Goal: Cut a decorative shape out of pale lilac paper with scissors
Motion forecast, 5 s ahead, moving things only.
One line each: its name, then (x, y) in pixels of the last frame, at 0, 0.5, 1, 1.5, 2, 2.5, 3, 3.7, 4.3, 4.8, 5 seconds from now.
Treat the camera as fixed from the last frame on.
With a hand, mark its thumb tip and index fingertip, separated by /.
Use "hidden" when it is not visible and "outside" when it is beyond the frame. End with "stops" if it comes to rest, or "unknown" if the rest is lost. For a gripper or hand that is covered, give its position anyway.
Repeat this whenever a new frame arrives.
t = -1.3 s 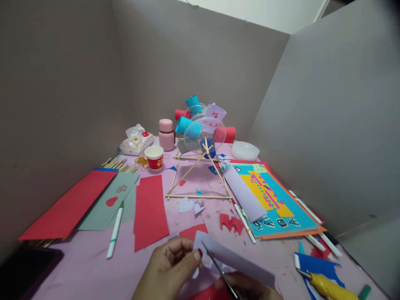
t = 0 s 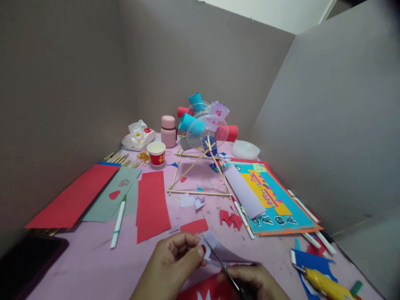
black-handled scissors: hidden (239, 285) (242, 278) (254, 268) (252, 266) (243, 270) (235, 282) (239, 286) (262, 258) (259, 258) (257, 257)
pale lilac paper sheet: (224, 253) (226, 254) (225, 248) (236, 233) (236, 233) (230, 237) (220, 243) (221, 246) (247, 224) (244, 225) (243, 224)
lilac paper flower cutout: hidden hidden hidden hidden hidden hidden hidden hidden (212, 245) (210, 252) (208, 254)
left hand: (207, 247)/(204, 254) (209, 250)/(209, 256) (201, 237)/(205, 244) (207, 261)/(210, 266) (205, 254)/(208, 260) (194, 233)/(198, 230) (203, 242)/(206, 252) (205, 246)/(208, 252) (203, 251)/(210, 236) (200, 254)/(208, 263) (193, 268)/(209, 258)

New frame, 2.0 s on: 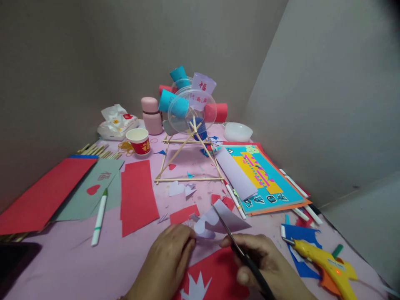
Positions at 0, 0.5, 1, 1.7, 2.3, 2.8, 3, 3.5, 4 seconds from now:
black-handled scissors: (240, 252) (232, 254) (224, 267) (227, 271) (250, 242) (247, 243) (245, 242) (243, 242) (240, 246)
pale lilac paper sheet: (224, 219) (218, 223) (207, 231) (208, 234) (236, 209) (233, 210) (232, 210) (229, 211) (227, 213)
lilac paper flower cutout: hidden hidden hidden hidden (201, 231) (200, 238) (199, 240) (202, 237) (196, 237)
left hand: (194, 241)/(197, 245) (179, 224)/(184, 220) (188, 233)/(192, 242) (190, 237)/(194, 243) (192, 239)/(199, 223) (189, 241)/(198, 249) (183, 255)/(200, 243) (179, 265)/(202, 241) (175, 239)/(182, 228)
right hand: (237, 281)/(219, 251) (230, 282)/(213, 252) (216, 297)/(204, 263) outside/(211, 288) (242, 266)/(229, 238) (242, 268)/(226, 239) (239, 266)/(225, 237) (239, 267)/(222, 239) (236, 273)/(219, 245)

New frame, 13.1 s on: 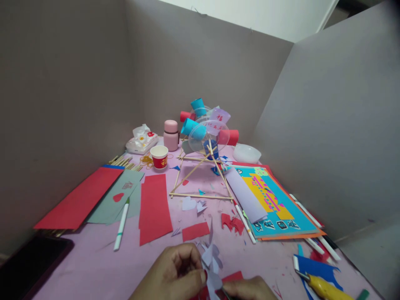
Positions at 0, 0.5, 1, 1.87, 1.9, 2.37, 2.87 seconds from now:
black-handled scissors: hidden hidden hidden (273, 242) (273, 242) (265, 253) (248, 265)
pale lilac paper sheet: (210, 238) (212, 237) (232, 232) (262, 224) (260, 223) (260, 220) (260, 220)
lilac paper flower cutout: (211, 271) (211, 275) (216, 275) (219, 264) (218, 264) (217, 261) (225, 271)
left hand: (206, 276)/(200, 281) (210, 272)/(201, 279) (218, 276)/(209, 287) (219, 264)/(208, 274) (218, 263)/(208, 273) (213, 255)/(206, 265) (227, 278)/(216, 291)

